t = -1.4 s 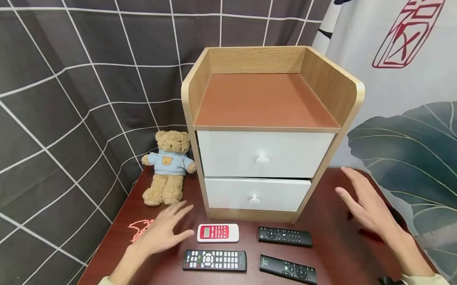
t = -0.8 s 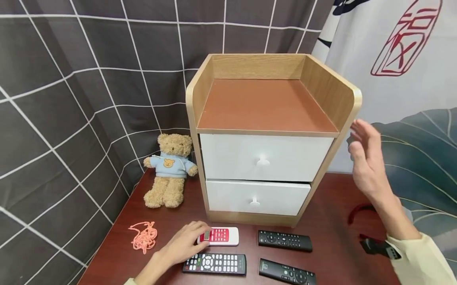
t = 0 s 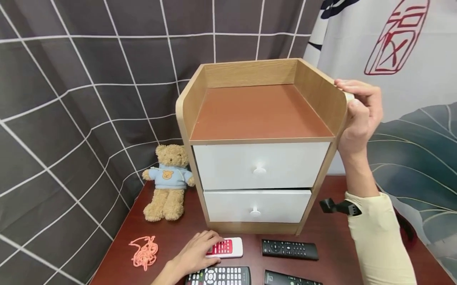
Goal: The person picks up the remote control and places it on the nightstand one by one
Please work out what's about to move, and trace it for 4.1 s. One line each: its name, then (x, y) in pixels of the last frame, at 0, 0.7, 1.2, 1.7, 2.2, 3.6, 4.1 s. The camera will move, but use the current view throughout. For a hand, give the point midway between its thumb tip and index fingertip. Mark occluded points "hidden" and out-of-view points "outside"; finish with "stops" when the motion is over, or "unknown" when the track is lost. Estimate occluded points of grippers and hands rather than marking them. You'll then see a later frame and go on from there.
white and red remote control: (224, 248) (226, 248) (217, 245) (213, 224) (210, 178) (219, 116) (217, 113)
left hand: (225, 251) (225, 253) (216, 244) (206, 224) (201, 179) (229, 123) (249, 129)

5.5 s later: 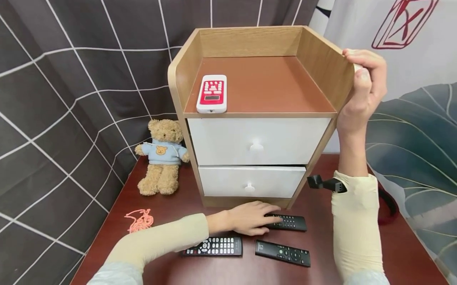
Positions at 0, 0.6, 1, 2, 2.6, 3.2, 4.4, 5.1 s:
black remote control with small dark buttons: (283, 222) (283, 222) (284, 224) (277, 225) (265, 205) (255, 128) hidden (248, 90)
left hand: (279, 227) (280, 226) (281, 228) (278, 223) (261, 204) (240, 138) unknown

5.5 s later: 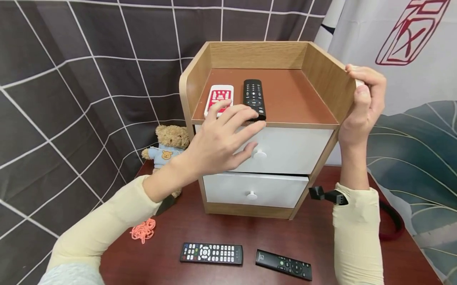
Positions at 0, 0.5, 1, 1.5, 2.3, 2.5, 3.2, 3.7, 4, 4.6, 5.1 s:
large black remote control with white buttons: (211, 253) (211, 253) (211, 253) (217, 248) (219, 246) (222, 242) (245, 237) (249, 178) (263, 151) (282, 112) (293, 91)
left hand: (261, 130) (254, 198) (238, 248) (220, 260) (217, 256) (222, 252) (241, 237) (239, 180) unknown

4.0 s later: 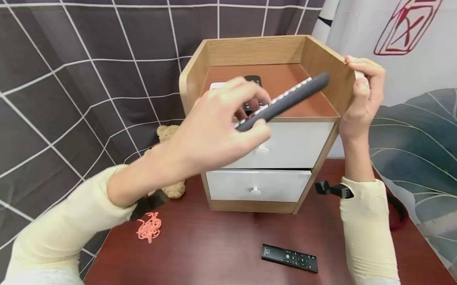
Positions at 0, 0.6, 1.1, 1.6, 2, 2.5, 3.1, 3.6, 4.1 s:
large black remote control with white buttons: (264, 148) (282, 109) (292, 87) (288, 90) (287, 89) (288, 92) stops

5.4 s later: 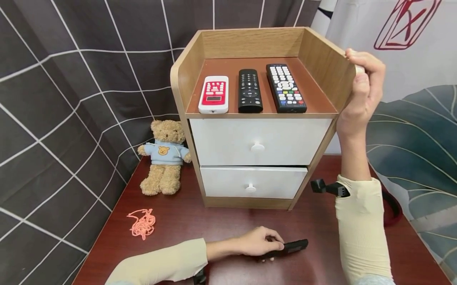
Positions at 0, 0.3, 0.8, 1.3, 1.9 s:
slim black remote control with a green button: (284, 249) (281, 244) (270, 220) (285, 176) (317, 84)
left hand: (288, 250) (284, 242) (273, 215) (287, 175) (307, 103)

